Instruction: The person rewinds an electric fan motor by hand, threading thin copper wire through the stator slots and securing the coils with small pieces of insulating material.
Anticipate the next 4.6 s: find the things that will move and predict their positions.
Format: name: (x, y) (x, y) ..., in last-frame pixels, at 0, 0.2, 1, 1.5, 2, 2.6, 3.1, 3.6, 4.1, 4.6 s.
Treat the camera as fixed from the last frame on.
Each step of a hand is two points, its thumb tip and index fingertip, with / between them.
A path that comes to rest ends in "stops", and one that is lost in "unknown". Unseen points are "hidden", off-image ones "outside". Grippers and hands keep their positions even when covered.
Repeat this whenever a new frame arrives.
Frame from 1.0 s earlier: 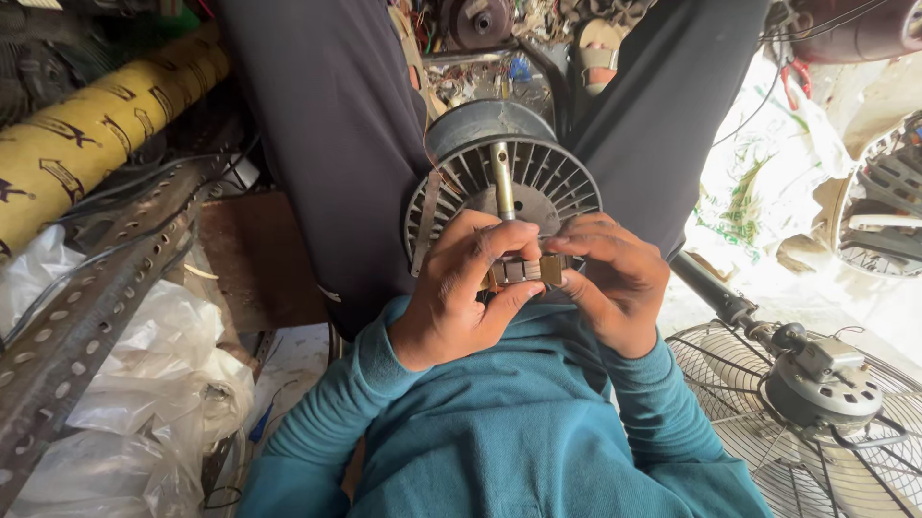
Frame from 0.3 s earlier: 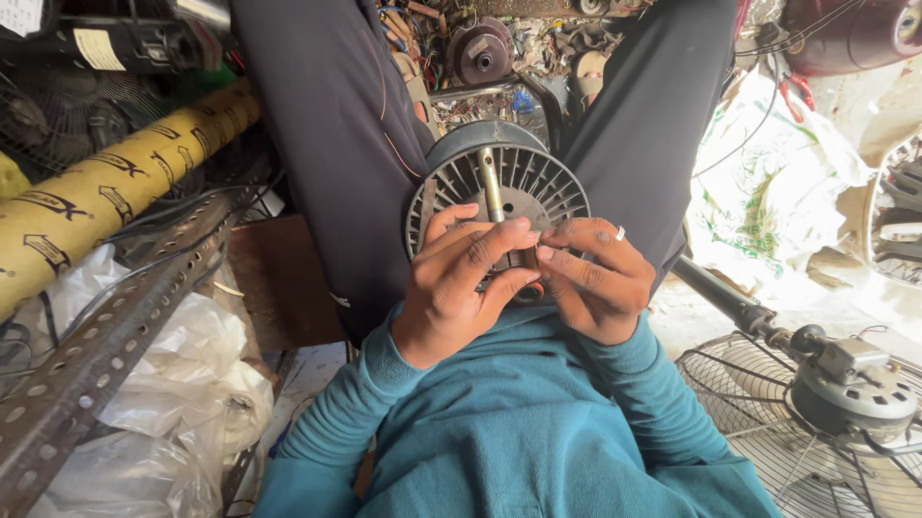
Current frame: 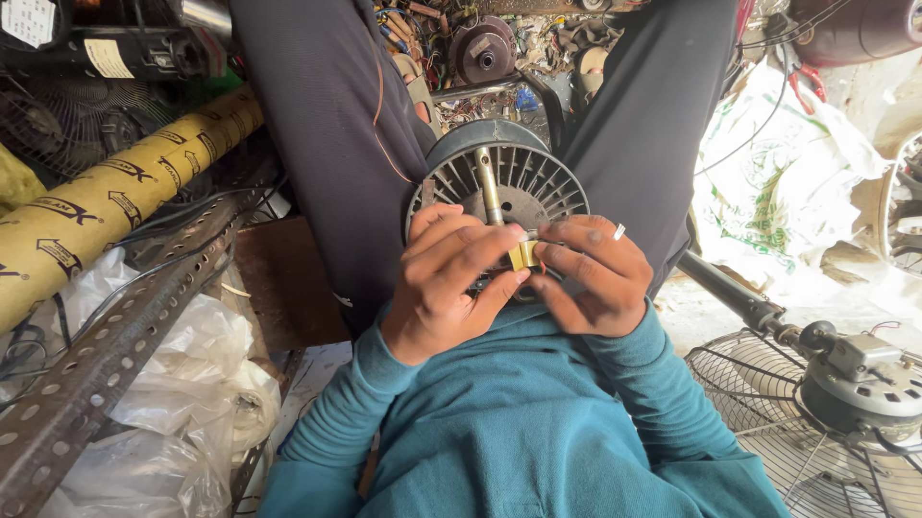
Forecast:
small metal stator core: (504, 258) (509, 253) (497, 250) (496, 242) (487, 234) (488, 230) (494, 245) (495, 264) (480, 329) (471, 331)
yellow insulating strip: (523, 255) (525, 252) (515, 239) (518, 244) (514, 229) (507, 230) (514, 243) (509, 267) (509, 327) (502, 330)
left hand: (524, 268)/(518, 229) (518, 269)/(516, 264) (511, 258)/(508, 252) (505, 251)/(500, 247) (501, 245)/(493, 245) (496, 244)/(488, 244) (498, 259)/(493, 258) (497, 274)/(493, 275) (465, 377)/(449, 274) (474, 403)/(458, 399)
right hand: (532, 275)/(541, 245) (526, 261)/(538, 248) (509, 251)/(524, 244) (520, 253)/(515, 226) (513, 242)/(517, 233) (508, 247)/(515, 229) (509, 262)/(514, 250) (509, 282)/(515, 273) (560, 327)/(563, 288) (480, 357)/(477, 351)

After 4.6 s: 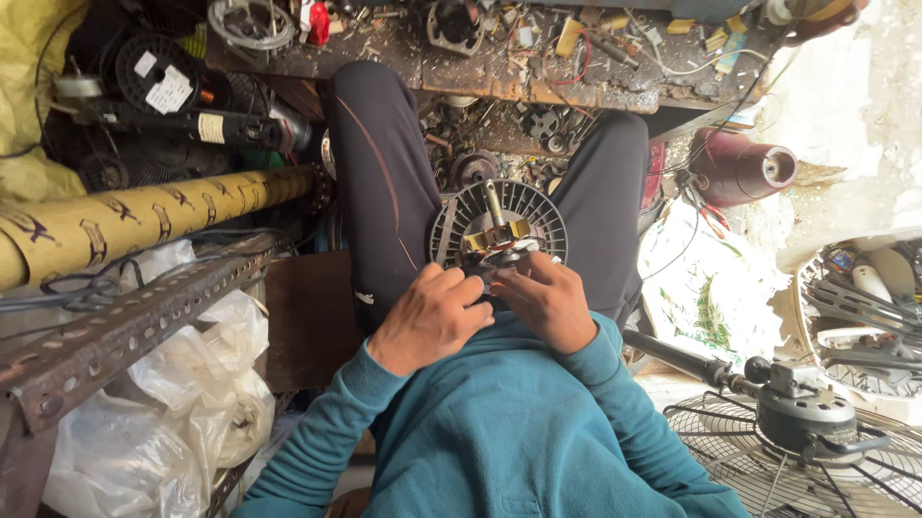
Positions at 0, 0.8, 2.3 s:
thin copper wire: (388, 180) (402, 170) (365, 175)
left hand: (491, 322)/(478, 316) (482, 194)/(472, 190) (460, 218)/(448, 219)
right hand: (495, 293)/(495, 273) (533, 244)/(537, 227) (534, 190)/(502, 224)

